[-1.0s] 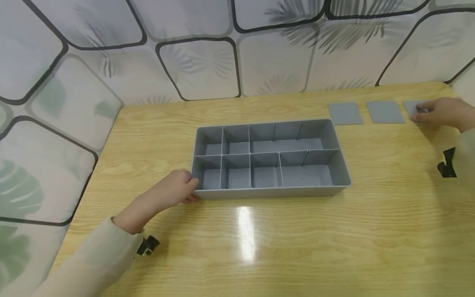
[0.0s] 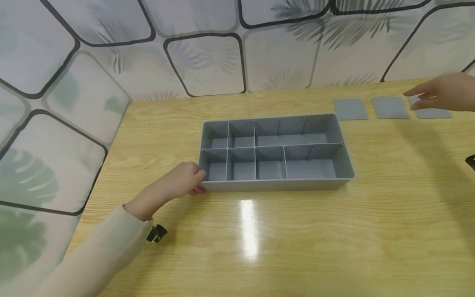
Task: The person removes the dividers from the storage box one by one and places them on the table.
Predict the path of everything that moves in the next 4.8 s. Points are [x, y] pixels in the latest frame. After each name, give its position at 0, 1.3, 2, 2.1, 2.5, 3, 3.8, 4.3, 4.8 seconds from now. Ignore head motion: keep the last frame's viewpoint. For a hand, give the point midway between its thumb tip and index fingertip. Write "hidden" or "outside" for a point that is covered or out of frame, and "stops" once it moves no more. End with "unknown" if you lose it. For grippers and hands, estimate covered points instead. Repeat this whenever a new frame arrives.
right hand: [406, 104] [311, 156] [282, 167] [283, 169] [289, 169] [290, 165] [293, 162] [296, 158] [299, 154]

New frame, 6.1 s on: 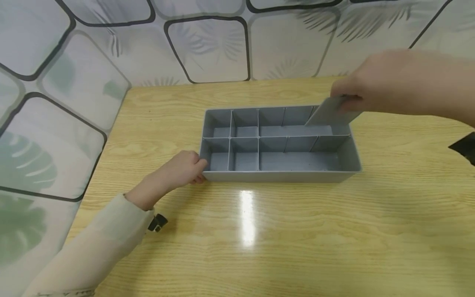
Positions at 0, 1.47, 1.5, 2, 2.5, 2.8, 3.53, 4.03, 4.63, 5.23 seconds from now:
gray plastic divider: [333, 112] [376, 121] [378, 121] [367, 128] [368, 132] [366, 134] [360, 135] stops

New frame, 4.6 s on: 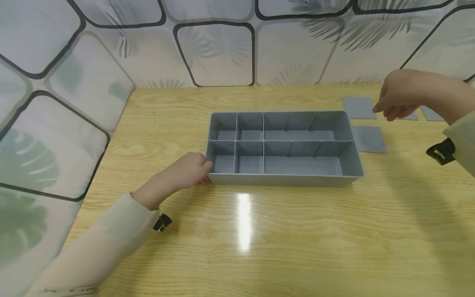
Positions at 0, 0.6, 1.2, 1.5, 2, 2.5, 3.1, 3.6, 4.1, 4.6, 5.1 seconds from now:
right hand: [378, 112] [352, 110] [323, 109] [306, 110] [284, 116] [264, 129] [261, 135] [267, 131] [265, 134] [266, 132] [265, 125]

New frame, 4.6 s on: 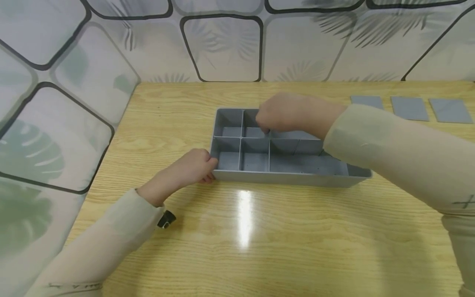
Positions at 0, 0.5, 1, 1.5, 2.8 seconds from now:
gray plastic divider: [270, 130] [270, 128] [272, 124] [279, 120] [342, 103]
right hand: [273, 129] [273, 123] [272, 115] [285, 107] [350, 104]

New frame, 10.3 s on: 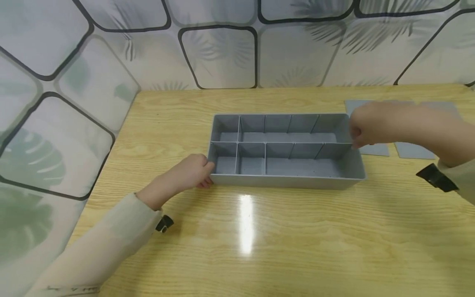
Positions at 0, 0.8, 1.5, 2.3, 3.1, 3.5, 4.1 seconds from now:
right hand: [354, 148] [293, 157] [262, 166] [265, 166] [269, 163] [273, 157] [275, 150]

